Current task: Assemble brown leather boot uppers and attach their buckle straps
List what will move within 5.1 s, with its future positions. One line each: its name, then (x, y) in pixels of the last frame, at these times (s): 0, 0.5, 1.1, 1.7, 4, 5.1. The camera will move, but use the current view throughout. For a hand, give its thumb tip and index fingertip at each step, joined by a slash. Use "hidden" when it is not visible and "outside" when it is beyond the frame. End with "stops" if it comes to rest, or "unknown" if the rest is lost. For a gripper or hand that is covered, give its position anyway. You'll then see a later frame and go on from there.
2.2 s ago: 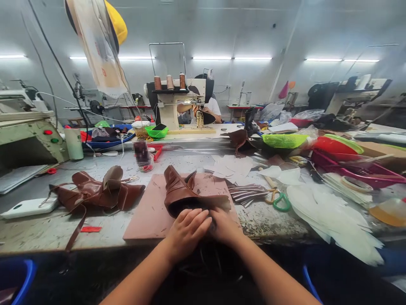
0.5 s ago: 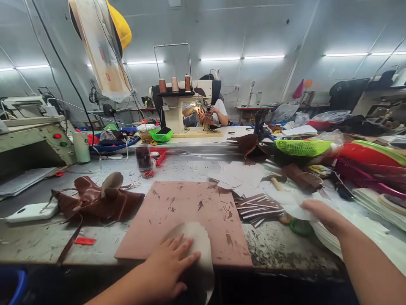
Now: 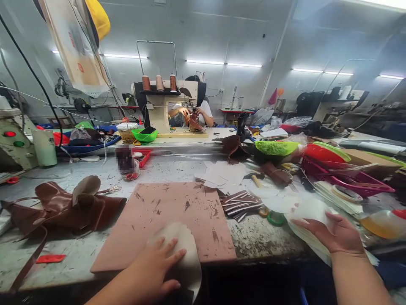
brown boot upper with black lining: (176, 261) (173, 273) (169, 288) (174, 281) (194, 213) (194, 208)
white toe stiffener sheet: (310, 212) (166, 239) (174, 245) (173, 244) hidden hidden
right hand: (324, 209)/(307, 198) (182, 250)/(180, 219) (188, 253)/(180, 244) (186, 246)/(175, 241) (212, 242)/(208, 244) (222, 238)/(226, 243)

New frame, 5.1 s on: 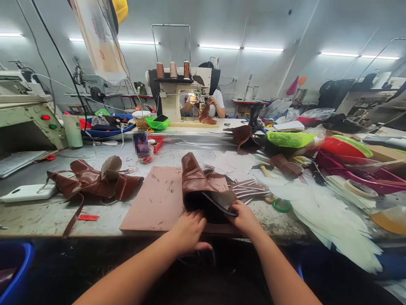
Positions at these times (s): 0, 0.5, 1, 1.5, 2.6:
brown boot upper with black lining: (203, 188) (203, 185) (195, 191) (194, 188) (196, 182)
left hand: (210, 249)/(208, 219) (205, 220)/(214, 215) (188, 251)/(200, 225) (211, 235)/(216, 221) (219, 229)/(225, 221)
right hand: (227, 214)/(231, 218) (234, 207)/(230, 205) (223, 218)/(226, 221) (228, 219)/(219, 212) (194, 200)/(193, 200)

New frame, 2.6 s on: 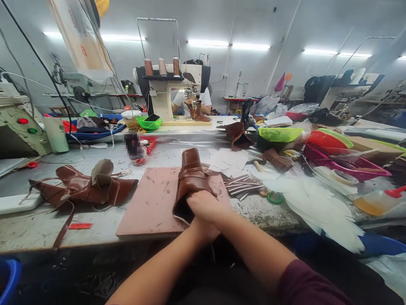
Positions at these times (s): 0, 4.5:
brown boot upper with black lining: (192, 182) (194, 190)
left hand: (218, 227)/(222, 218) (195, 213)/(198, 195)
right hand: (192, 201)/(191, 200) (185, 189)/(183, 181)

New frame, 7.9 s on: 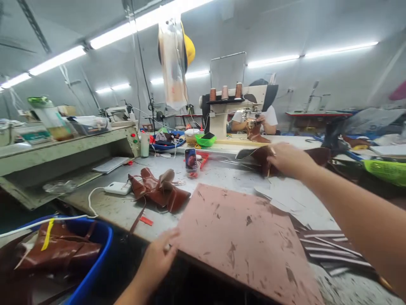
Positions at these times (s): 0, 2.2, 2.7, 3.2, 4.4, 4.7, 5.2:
brown boot upper with cream lining and buckle strap: (161, 196) (236, 265) (235, 260) (236, 263) (238, 297) stops
white toe stiffener sheet: hidden hidden hidden (344, 208) (235, 253) stops
left hand: (175, 240)/(179, 232) (230, 292)/(238, 255) (229, 267)/(236, 255) (239, 283)/(237, 253) (222, 246)/(223, 240) (223, 251)/(225, 243) (220, 248)/(227, 244)

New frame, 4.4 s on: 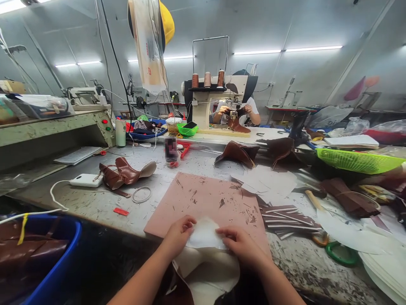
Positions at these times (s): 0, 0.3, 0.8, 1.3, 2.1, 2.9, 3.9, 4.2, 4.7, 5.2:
left hand: (194, 230)/(196, 225) (195, 235)/(198, 227) (193, 232)/(200, 228) (209, 284)/(206, 238) (179, 264)/(190, 256) (193, 264)/(201, 252) (200, 262)/(204, 252) (202, 267)/(206, 247) (201, 233)/(198, 234) (197, 236)/(198, 233)
right hand: (223, 240)/(214, 232) (224, 240)/(213, 233) (224, 242)/(212, 238) (215, 239)/(207, 235) (235, 217)/(227, 209) (208, 245)/(208, 247) (211, 241)/(214, 241) (225, 224)/(220, 222) (213, 236)/(212, 223) (224, 242)/(218, 233)

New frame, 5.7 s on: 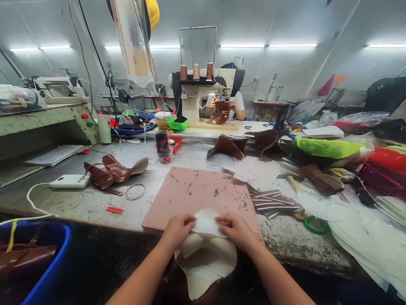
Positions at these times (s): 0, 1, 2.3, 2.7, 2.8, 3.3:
brown boot upper with cream lining and buckle strap: (205, 263) (210, 257) (201, 257) (197, 223) (199, 216) (201, 217)
white toe stiffener sheet: (206, 223) (208, 225) (207, 238) hidden hidden hidden
left hand: (193, 223)/(197, 222) (207, 272)/(207, 235) (178, 265)/(163, 283) (159, 175)/(166, 192) (165, 177)/(172, 190) (180, 235)/(179, 232)
right hand: (220, 227)/(213, 220) (215, 224)/(209, 210) (226, 236)/(222, 216) (227, 229)/(222, 206) (215, 224)/(215, 197) (202, 216)/(193, 221)

